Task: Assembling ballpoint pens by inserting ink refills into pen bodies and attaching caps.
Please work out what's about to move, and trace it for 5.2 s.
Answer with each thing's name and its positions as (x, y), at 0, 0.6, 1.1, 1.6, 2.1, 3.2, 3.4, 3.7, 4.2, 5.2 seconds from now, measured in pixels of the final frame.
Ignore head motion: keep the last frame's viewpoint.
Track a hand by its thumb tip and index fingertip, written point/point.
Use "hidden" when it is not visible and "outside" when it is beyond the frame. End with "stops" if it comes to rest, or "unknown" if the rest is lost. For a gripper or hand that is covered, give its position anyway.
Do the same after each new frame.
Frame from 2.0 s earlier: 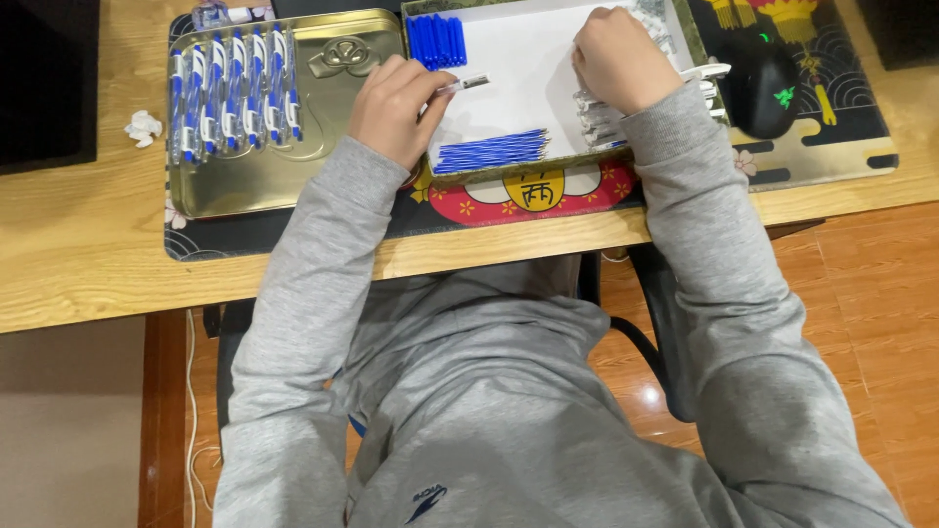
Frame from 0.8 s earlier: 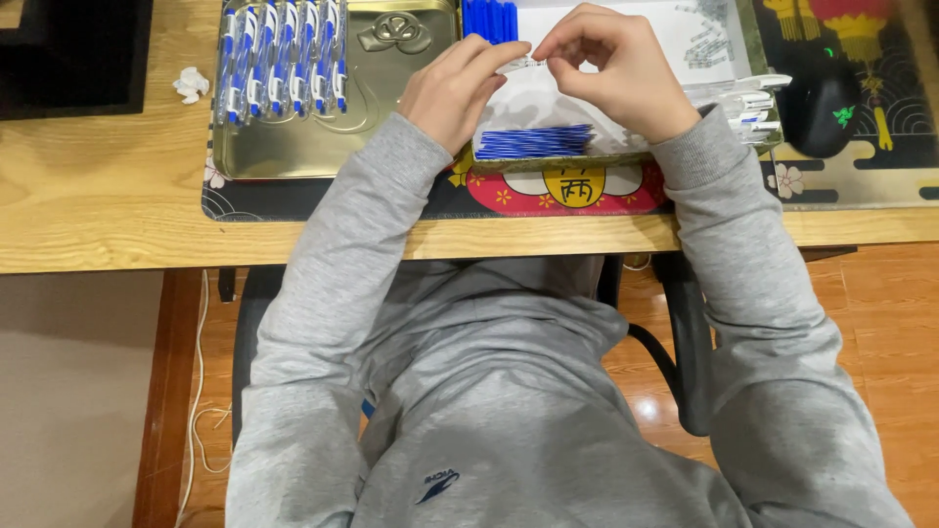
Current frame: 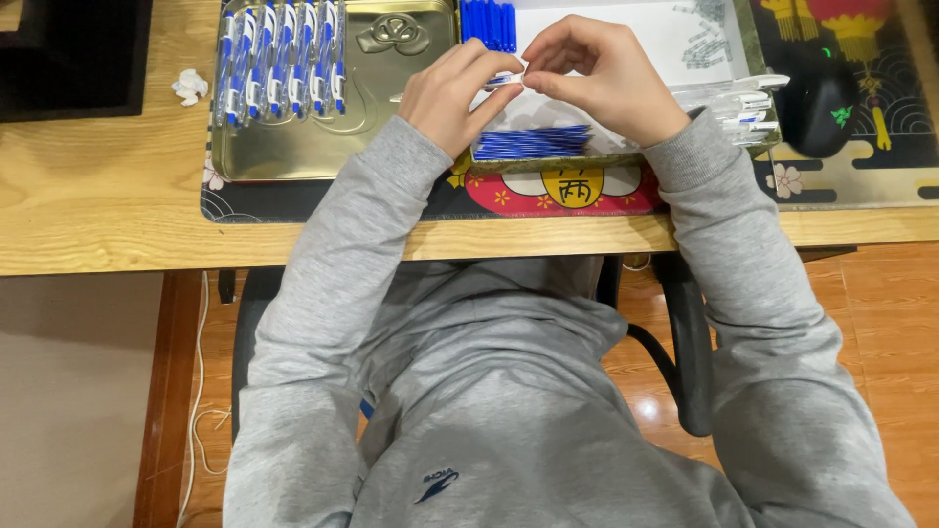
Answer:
clear pen barrel with white clip: (502, 79) (492, 60) (488, 62) (472, 48) (491, 75) (475, 55) (475, 57) (475, 57) (477, 62) (467, 57)
thin blue ink refill: hidden (524, 143) (525, 72) (523, 62) (554, 37) (496, 47) (493, 52) (493, 52) hidden hidden
blue pen cap: hidden hidden hidden hidden hidden hidden hidden (514, 33) (540, 37) (516, 15)
left hand: (515, 79)/(512, 70) (499, 62)/(498, 56) (495, 65)/(491, 63) (491, 49)/(477, 38) (502, 73)/(506, 73) (487, 57)/(483, 44) (484, 59)/(484, 46) (484, 60)/(482, 49) (485, 64)/(486, 54) (488, 49)/(490, 45)
right hand: (527, 75)/(530, 55) (535, 142)/(538, 140) (544, 72)/(539, 74) (541, 68)/(539, 64) (561, 19)/(570, 17) (536, 79)/(524, 47) (530, 72)/(519, 42) (533, 54)/(531, 44) (545, 52)/(548, 55) (526, 7)/(524, 2)

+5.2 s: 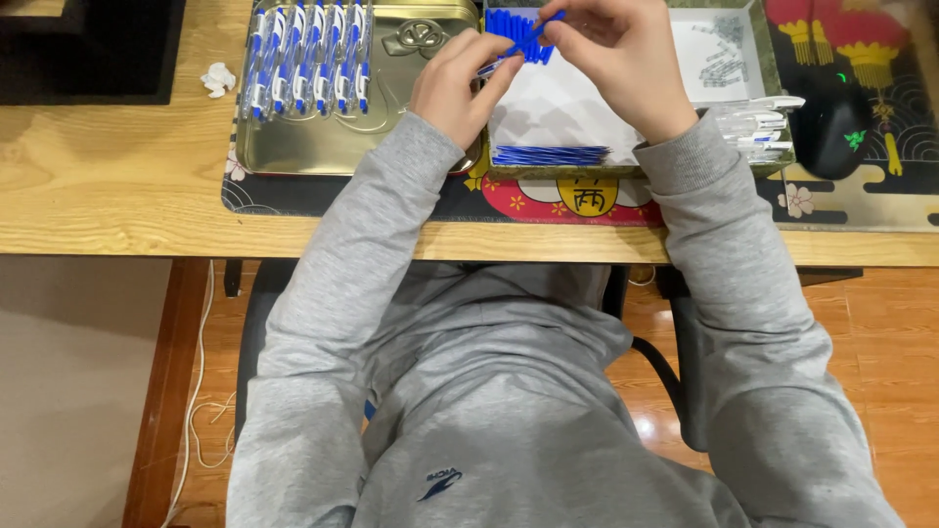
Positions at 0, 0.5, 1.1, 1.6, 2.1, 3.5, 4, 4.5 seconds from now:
clear pen barrel with white clip: (491, 65) (483, 61) (483, 60) (487, 59) (490, 63) (504, 45) (498, 55) (490, 75)
blue pen cap: (543, 26) (553, 16) (539, 27) (534, 35) (532, 41) (514, 31) (514, 49) (513, 69)
left hand: (512, 58)/(514, 55) (511, 49)/(514, 42) (508, 48)/(517, 36) (511, 51)/(517, 43) (516, 55)/(521, 47) (512, 55)/(511, 22) (518, 56)/(488, 72) (507, 57)/(472, 96)
right hand: (553, 20)/(551, 15) (558, 12)/(559, 4) (542, 31)/(535, 25) (545, 28)/(533, 21) (534, 45)/(543, 41) (550, 34)/outside (558, 16)/(552, 31) (551, 28)/outside

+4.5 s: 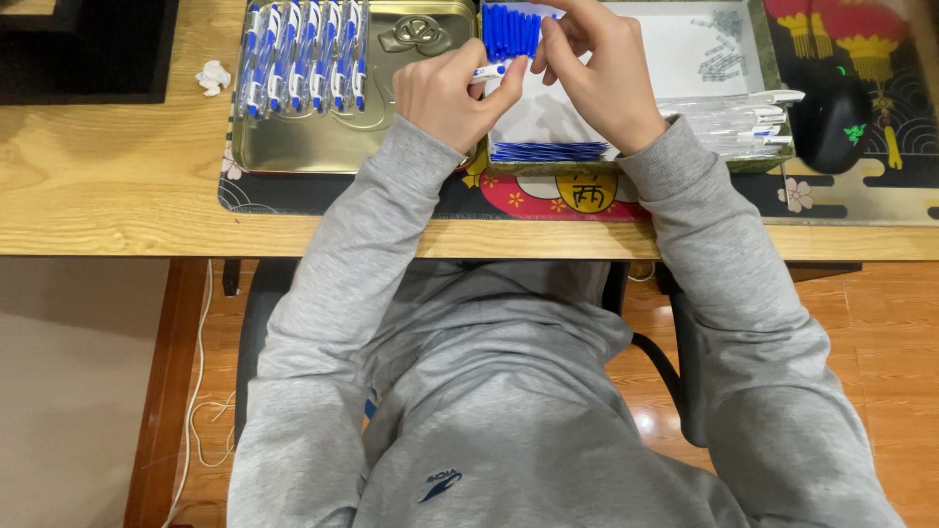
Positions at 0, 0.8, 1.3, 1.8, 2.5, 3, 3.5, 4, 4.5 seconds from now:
clear pen barrel with white clip: (489, 70) (381, 14) (425, 40) (368, 23) hidden hidden (371, 52) stops
clear pen barrel with white clip: hidden hidden hidden hidden (691, 102) (688, 90) (598, 31) (533, 26) (538, 29)
left hand: (505, 52)/(470, 92) (396, 18)/outside (409, 61)/(417, 42) (369, 71)/(381, 58) (391, 38)/(390, 43) (406, 38)/(409, 37) (540, 79)/(540, 44) (510, 53)/(514, 37) (513, 53)/(517, 38)
right hand: (550, 22)/outside (561, 25)/outside (570, 27)/(549, 28) (634, 65)/(636, 63) (656, 96)/(654, 95) (664, 80)/(663, 82) (613, 10)/(611, 5) (731, 21)/(748, 30) (715, 45)/(734, 75)

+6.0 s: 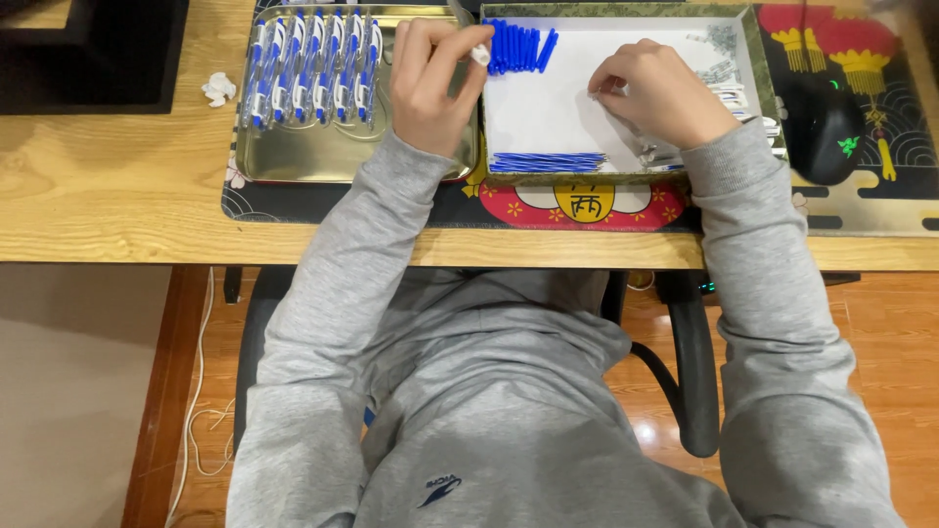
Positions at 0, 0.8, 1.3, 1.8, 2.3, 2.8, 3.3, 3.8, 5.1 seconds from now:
clear pen barrel with white clip: (478, 56) (501, 60) (508, 80) (520, 90) (518, 81) (510, 69) (512, 84) (493, 63) (514, 81)
thin blue ink refill: hidden hidden hidden hidden hidden (533, 153) (542, 111) (548, 72) (599, 39)
left hand: (483, 42)/(487, 27) (503, 64)/(509, 52) (509, 88)/(510, 72) (526, 98)/(529, 81) (522, 85)/(524, 65) (516, 76)/(517, 57) (521, 91)/(517, 80) (511, 67)/(490, 66) (523, 87)/(534, 68)
right hand: (604, 91)/(595, 92) (690, 78)/(694, 79) (614, 60)/(602, 55) (547, 83)/(540, 79) (547, 101)/(550, 100) (552, 161)/(555, 159) (558, 110)/(557, 115) (568, 75)/(564, 77) (565, 59)/(565, 55)

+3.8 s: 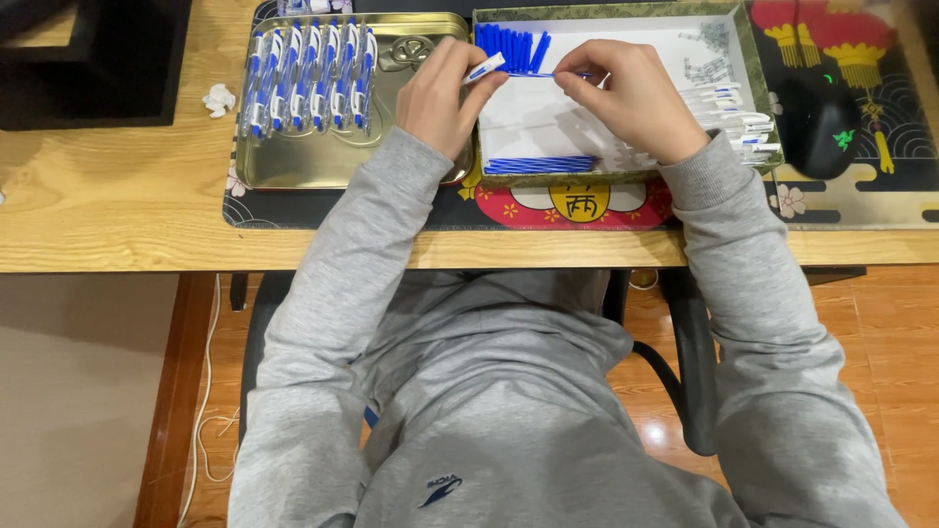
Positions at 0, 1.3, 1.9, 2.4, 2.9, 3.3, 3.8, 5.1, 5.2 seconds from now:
clear pen barrel with white clip: (484, 67) (505, 85) (464, 50) (472, 56) (474, 58) (477, 62) (483, 68) (477, 77) (476, 77)
thin blue ink refill: (540, 75) (587, 42) (495, 21) (488, 42) hidden hidden hidden hidden hidden
blue pen cap: (540, 53) (540, 53) (540, 53) (540, 53) (541, 64) (564, 96) (544, 54) (518, 55) (518, 55)
left hand: (503, 71)/(483, 71) (515, 90)/(525, 72) (476, 51)/(481, 39) (483, 55)/(485, 43) (485, 59)/(487, 45) (487, 63)/(491, 48) (497, 72)/(504, 52) (498, 70)/(500, 61) (498, 71)/(499, 61)
right hand: (560, 77)/(555, 80) (554, 62)/(555, 58) (564, 84)/(563, 56) (556, 75)/(550, 55) (554, 78)/(561, 69) (585, 84)/(586, 90) (544, 68)/(542, 60) (529, 50)/(534, 43) (528, 51)/(532, 43)

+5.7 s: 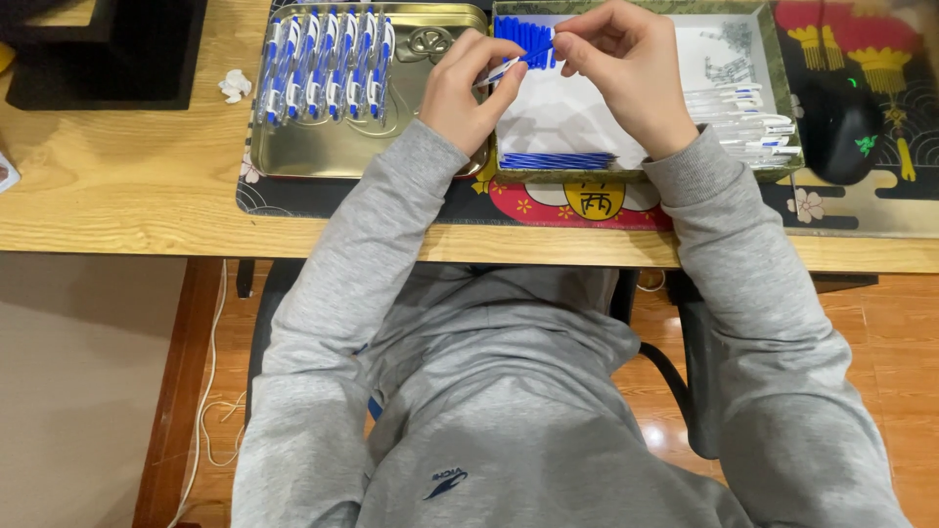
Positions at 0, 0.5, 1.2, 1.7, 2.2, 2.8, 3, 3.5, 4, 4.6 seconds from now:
clear pen barrel with white clip: (497, 70) (498, 69) (501, 76) (494, 65) (511, 51) (386, 26) (428, 23) (445, 68) (390, 58) (391, 49)
blue pen cap: (544, 48) (542, 49) (532, 60) (512, 54) (520, 42) hidden hidden hidden hidden hidden
left hand: (520, 63)/(522, 55) (519, 63)/(521, 58) (524, 66)/(530, 55) (517, 63)/(514, 51) (494, 44)/(495, 11) outside (431, 23)/(428, 17) (406, 105)/(420, 106) (399, 94)/(401, 112) (410, 82)/(398, 91)
right hand: (554, 42)/(558, 36) (554, 42)/(555, 31) (536, 62)/(535, 56) (537, 89)/(507, 41) (590, 30)/(557, 14) (581, 37)/(551, 28) (577, 38)/(549, 29) (579, 38)/(552, 34) (644, 49)/(642, 57) (688, 86)/(684, 86)

